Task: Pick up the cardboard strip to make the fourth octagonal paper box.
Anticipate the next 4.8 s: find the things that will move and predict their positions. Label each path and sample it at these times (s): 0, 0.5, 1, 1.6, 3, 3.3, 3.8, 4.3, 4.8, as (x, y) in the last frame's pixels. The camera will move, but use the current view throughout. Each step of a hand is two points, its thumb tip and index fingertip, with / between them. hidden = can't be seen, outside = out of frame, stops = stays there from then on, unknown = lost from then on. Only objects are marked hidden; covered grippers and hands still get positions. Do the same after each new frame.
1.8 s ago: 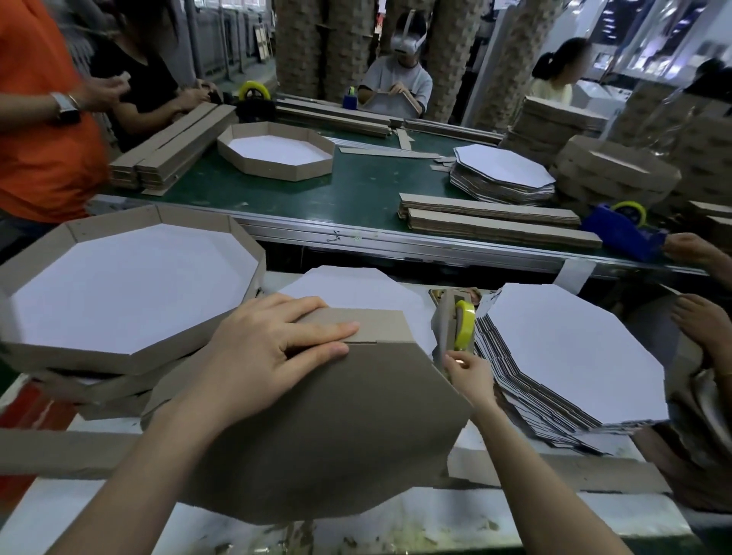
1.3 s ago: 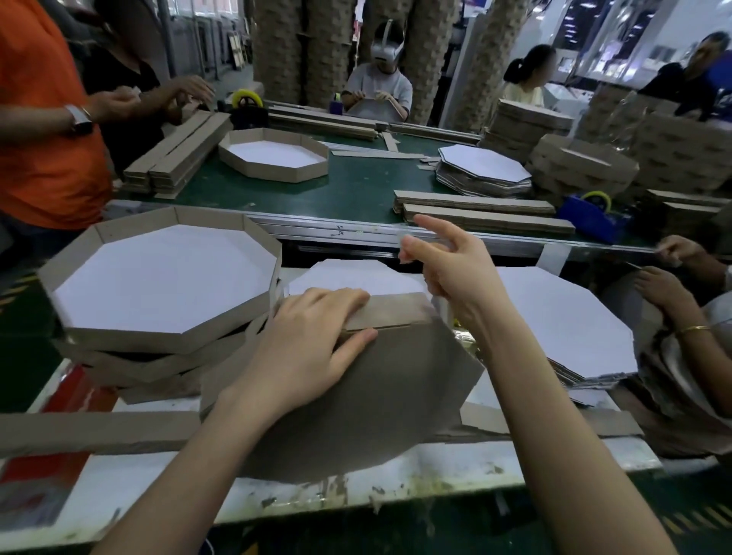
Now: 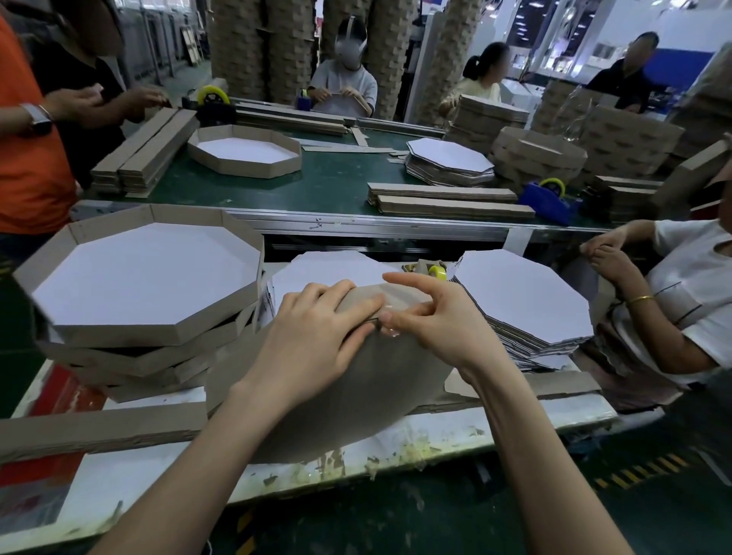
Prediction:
partly assembled octagonal cardboard box: (337, 378) (342, 375) (330, 373) (339, 371) (346, 364) (348, 359) (365, 357) (358, 363) (369, 364)
left hand: (368, 322)/(374, 304) (371, 332)/(384, 313) (359, 317)/(357, 291) (366, 315)/(370, 287) (388, 329)/(377, 253) (422, 317)/(383, 282) (360, 341)/(321, 303) (378, 330)/(360, 290) (381, 335)/(365, 287)
right hand: (379, 312)/(383, 275) (399, 289)/(413, 260) (430, 287)/(419, 265) (382, 311)/(393, 309) (394, 277)/(383, 270) (411, 268)/(396, 271) (385, 288)/(391, 301) (376, 305)/(379, 307) (385, 301)/(389, 306)

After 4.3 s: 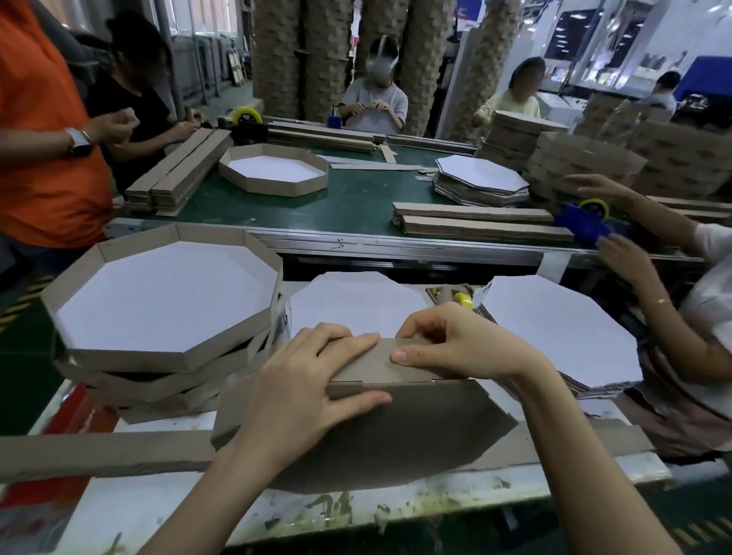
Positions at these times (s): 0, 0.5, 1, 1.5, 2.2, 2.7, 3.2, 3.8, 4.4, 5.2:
partly assembled octagonal cardboard box: (366, 421) (379, 425) (379, 428) (388, 422) (386, 408) (401, 383) (404, 375) (388, 385) (356, 413) (343, 444)
left hand: (390, 389)/(374, 335) (393, 395)/(379, 334) (386, 395)/(386, 341) (389, 387)/(394, 343) (391, 364)/(406, 347) (404, 333)/(415, 319) (400, 324)/(411, 309) (380, 332)/(395, 313) (375, 346)/(355, 285) (376, 365)/(389, 334)
right hand: (391, 354)/(395, 354) (400, 350)/(405, 355) (399, 358)/(403, 362) (398, 347)/(402, 352) (457, 295)/(448, 303) (464, 348)/(464, 353) (473, 355)/(467, 361) (446, 351)/(445, 346) (393, 290)/(396, 275) (397, 369)/(414, 317)

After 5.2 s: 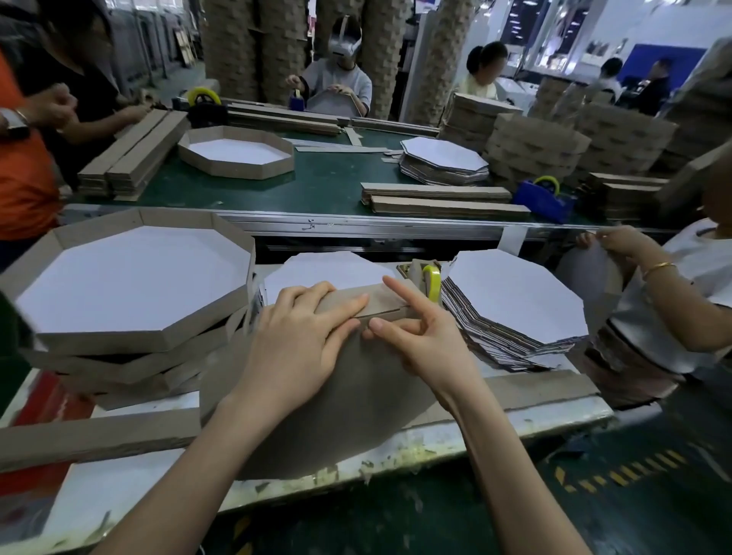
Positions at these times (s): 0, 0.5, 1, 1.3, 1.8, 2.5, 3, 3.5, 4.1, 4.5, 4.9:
partly assembled octagonal cardboard box: (326, 391) (335, 383) (334, 373) (325, 367) (319, 357) (298, 371) (332, 357) (322, 362) (326, 368) (322, 372) (322, 365)
long creased cardboard strip: (515, 391) (515, 391) (515, 391) (515, 391) (515, 391) (522, 353) (467, 307) (433, 304) (450, 315) (552, 324) (461, 314)
left hand: (352, 319)/(363, 292) (374, 309)/(372, 298) (367, 342)/(341, 281) (372, 318)/(361, 255) (318, 331)/(322, 261) (319, 327)/(282, 282) (345, 341)/(317, 294) (349, 345)/(312, 304) (345, 355)/(318, 292) (326, 347)/(299, 295) (334, 343)/(296, 257)
right hand: (371, 321)/(384, 276) (380, 342)/(383, 276) (417, 282)/(437, 315) (434, 267)/(417, 287) (629, 237)/(594, 231) (428, 349)/(424, 322) (429, 272)/(414, 235) (426, 265)/(417, 267) (400, 261)/(396, 280) (457, 252)/(462, 271) (355, 245)/(369, 265)

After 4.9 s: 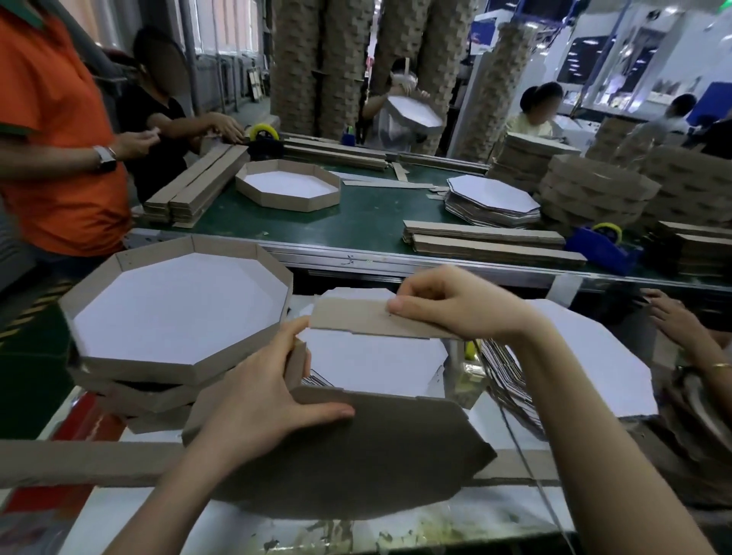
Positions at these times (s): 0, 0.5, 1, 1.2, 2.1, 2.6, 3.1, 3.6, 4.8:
partly assembled octagonal cardboard box: (337, 444) (312, 438) (316, 467) (319, 457) (309, 450) (307, 450) (313, 452) (320, 446) (325, 444)
long creased cardboard strip: (503, 418) (473, 440) (459, 427) (457, 400) (448, 417) (447, 417) (441, 419) (451, 417) (443, 394)
left hand: (352, 422)/(322, 313) (334, 415)/(311, 324) (331, 433)/(317, 338) (325, 423)/(311, 320) (320, 419)/(305, 327) (321, 423)/(300, 326) (331, 402)/(329, 346) (335, 404)/(341, 361) (341, 382)/(356, 365)
right hand: (386, 306)/(400, 326) (361, 348)/(362, 356) (361, 361)/(359, 371) (368, 339)/(370, 354) (337, 358)/(344, 369) (337, 360)/(345, 372) (329, 360)/(342, 373) (366, 350)/(378, 373) (434, 323)/(427, 326)

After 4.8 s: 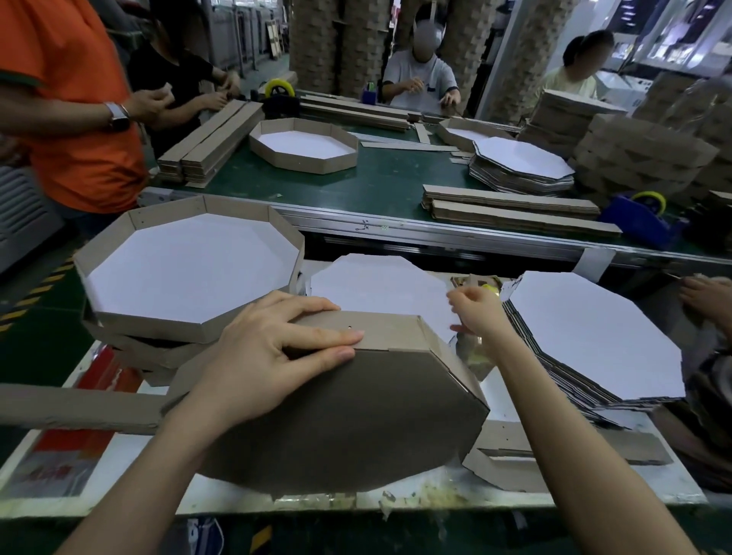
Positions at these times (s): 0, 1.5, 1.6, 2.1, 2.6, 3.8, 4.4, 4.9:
partly assembled octagonal cardboard box: (329, 410) (381, 381) (375, 384) (332, 410) (306, 427) (311, 435) (312, 426) (312, 423)
long creased cardboard strip: (457, 366) (494, 347) (492, 351) (462, 365) (352, 327) (372, 339) (435, 348) (449, 383)
left hand: (348, 348)/(365, 331) (407, 322)/(414, 310) (402, 324)/(410, 312) (359, 342)/(372, 327) (348, 340)/(345, 290) (343, 353)/(379, 331) (388, 359)/(377, 320) (446, 391)/(429, 295)
right hand: (452, 294)/(444, 297) (490, 372)/(486, 378) (471, 362)/(467, 368) (411, 254)/(416, 233) (387, 319)/(403, 315) (377, 359)/(385, 320) (423, 361)/(436, 313) (429, 339)/(418, 354)

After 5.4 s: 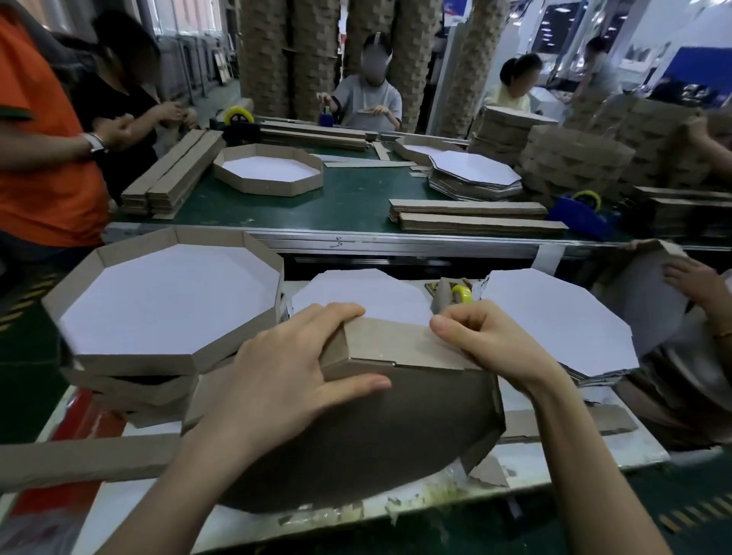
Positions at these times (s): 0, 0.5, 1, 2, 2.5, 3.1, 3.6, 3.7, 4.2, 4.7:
partly assembled octagonal cardboard box: (349, 421) (328, 428) (324, 427) (380, 389) (397, 376) (393, 375) (376, 387) (367, 397) (333, 427) (310, 453)
long creased cardboard strip: (412, 346) (357, 359) (352, 362) (423, 323) (435, 311) (432, 310) (417, 318) (406, 321) (359, 340) (359, 356)
left hand: (390, 381)/(368, 307) (335, 393)/(321, 317) (331, 380)/(337, 337) (407, 335)/(414, 319) (424, 318)/(426, 306) (419, 317)/(423, 308) (392, 329)/(400, 318) (382, 333)/(388, 321) (349, 356)/(348, 308) (344, 374)/(357, 322)
right hand: (423, 316)/(446, 353) (345, 339)/(374, 354) (342, 338)/(380, 352) (461, 342)/(464, 347) (466, 325)/(460, 324) (473, 361)/(474, 371) (438, 289)/(433, 277) (432, 269)/(427, 263) (377, 302)/(403, 255) (372, 355)/(388, 317)

